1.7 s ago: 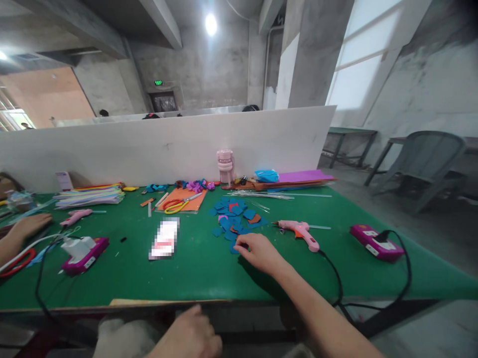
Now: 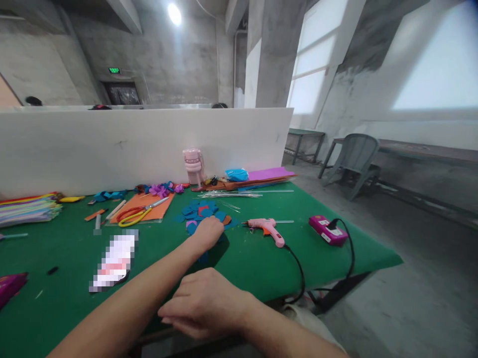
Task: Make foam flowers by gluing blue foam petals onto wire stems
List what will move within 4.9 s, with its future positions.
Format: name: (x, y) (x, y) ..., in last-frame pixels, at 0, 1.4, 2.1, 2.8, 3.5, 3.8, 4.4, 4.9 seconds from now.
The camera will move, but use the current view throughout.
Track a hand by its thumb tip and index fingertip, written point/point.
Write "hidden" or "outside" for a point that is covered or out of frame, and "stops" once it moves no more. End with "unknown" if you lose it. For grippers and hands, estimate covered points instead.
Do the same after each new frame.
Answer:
pink hot glue gun: (267, 227) (267, 227) (267, 227) (263, 220) (227, 232) (217, 245) (211, 249) (209, 251)
left hand: (220, 233)/(220, 234) (185, 237)/(191, 237) (190, 237)/(195, 241) (178, 252)/(182, 251) (185, 263)/(185, 263) stops
right hand: (169, 327)/(167, 320) (187, 293)/(191, 287) (235, 229)/(236, 231) (266, 226)/(270, 233) (225, 252)/(223, 238) (214, 259)/(215, 255) (211, 263)/(214, 265) (209, 265)/(210, 265)

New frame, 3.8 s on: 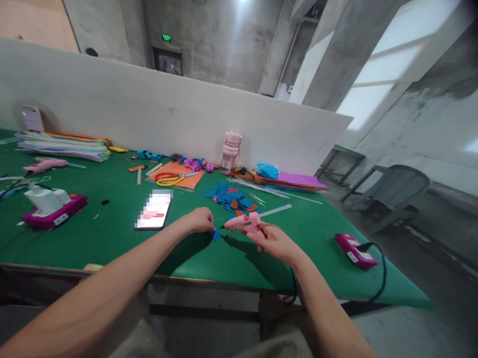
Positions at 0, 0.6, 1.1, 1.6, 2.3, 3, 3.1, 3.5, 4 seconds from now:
pink hot glue gun: (247, 225) (241, 226) (238, 227) stops
right hand: (248, 234)/(245, 232) (245, 236)/(244, 240) (242, 238)/(239, 239) (244, 238)/(244, 242) (245, 238)/(245, 242) (244, 238)/(241, 237) (243, 237)/(241, 237) (243, 237)/(241, 238) (241, 238)/(240, 241)

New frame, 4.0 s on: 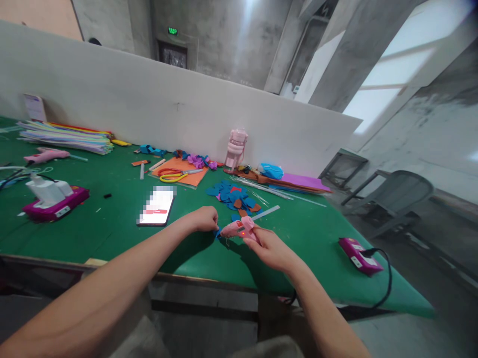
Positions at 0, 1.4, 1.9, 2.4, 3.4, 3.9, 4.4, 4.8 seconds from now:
pink hot glue gun: (241, 228) (248, 226) (256, 222) (267, 219) (302, 232) (307, 231) stops
blue foam petal: (217, 235) (217, 235) (219, 229) (224, 218) (241, 225) (225, 216) (237, 236) (262, 208)
thin wire stem: hidden hidden (212, 222) (217, 214) (234, 220) (219, 210) (234, 228) (246, 211)
left hand: (217, 229)/(215, 231) (217, 230)/(215, 231) (225, 224)/(212, 224) (227, 212)/(216, 215) (242, 220)/(230, 222) (227, 209)/(216, 212) (243, 231)/(231, 234) (245, 206)/(243, 211)
right hand: (246, 239)/(244, 242) (252, 236)/(252, 241) (259, 228)/(254, 225) (269, 225)/(266, 228) (298, 220)/(302, 225) (266, 255)/(263, 263) (240, 229)/(235, 238) (266, 205)/(259, 212)

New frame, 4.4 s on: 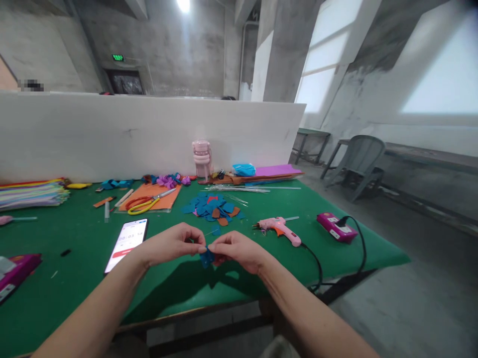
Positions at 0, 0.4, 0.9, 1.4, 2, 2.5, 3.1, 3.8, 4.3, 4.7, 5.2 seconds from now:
blue foam petal: (207, 258) (228, 219) (228, 218) (230, 215) (230, 215) (231, 214) (227, 211) (220, 217) (215, 221) stops
thin wire stem: (202, 250) (212, 227) (221, 232) (220, 230) (221, 229) (221, 230) (221, 227) (221, 239) (220, 249) stops
left hand: (211, 251)/(203, 256) (209, 223)/(211, 228) (225, 230)/(226, 237) (226, 229)/(227, 236) (226, 229)/(226, 235) (226, 230)/(226, 237) (226, 226)/(228, 232) (210, 217)/(214, 218) (211, 221)/(215, 220) (214, 223)/(219, 219) (214, 222)/(214, 225)
right hand: (207, 249)/(208, 259) (231, 214)/(228, 222) (233, 212)/(228, 219) (235, 212)/(230, 217) (236, 212)/(230, 216) (239, 209)/(229, 209) (224, 223)/(222, 218) (219, 227)/(218, 226) (213, 234)/(213, 232) stops

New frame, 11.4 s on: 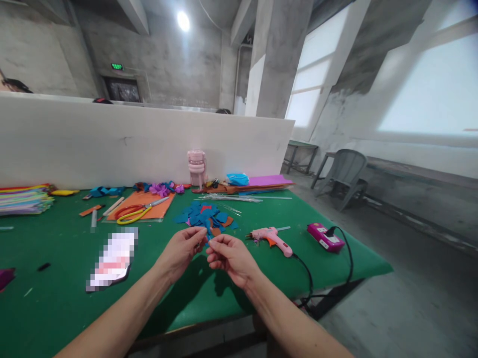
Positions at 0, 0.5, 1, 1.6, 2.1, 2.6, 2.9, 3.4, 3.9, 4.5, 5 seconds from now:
left hand: (209, 231)/(209, 237) (209, 231)/(206, 242) (207, 233)/(207, 242) (210, 232)/(209, 239) (201, 225)/(203, 235) (207, 231)/(211, 238) (207, 229)/(211, 232) (204, 228)/(200, 237) (209, 234)/(198, 241) (208, 235)/(213, 238) (209, 234)/(196, 243)
right hand: (210, 241)/(212, 244) (210, 242)/(210, 243) (210, 239)/(209, 243) (209, 239)/(210, 244) (208, 238)/(209, 243) (207, 240)/(206, 243) (207, 240)/(205, 241) (208, 242)/(205, 243) (199, 247)/(203, 247) (203, 246)/(206, 248) (203, 250)/(206, 251)

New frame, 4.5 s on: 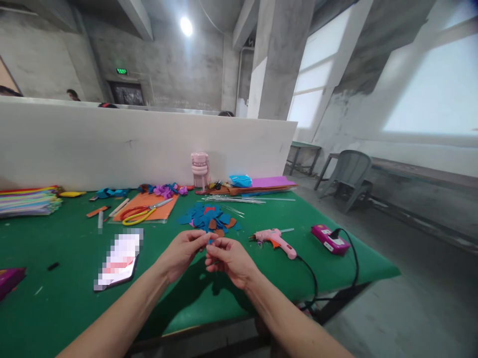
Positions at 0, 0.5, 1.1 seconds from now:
left hand: (213, 236)/(217, 240) (213, 235)/(201, 245) (207, 230)/(209, 231)

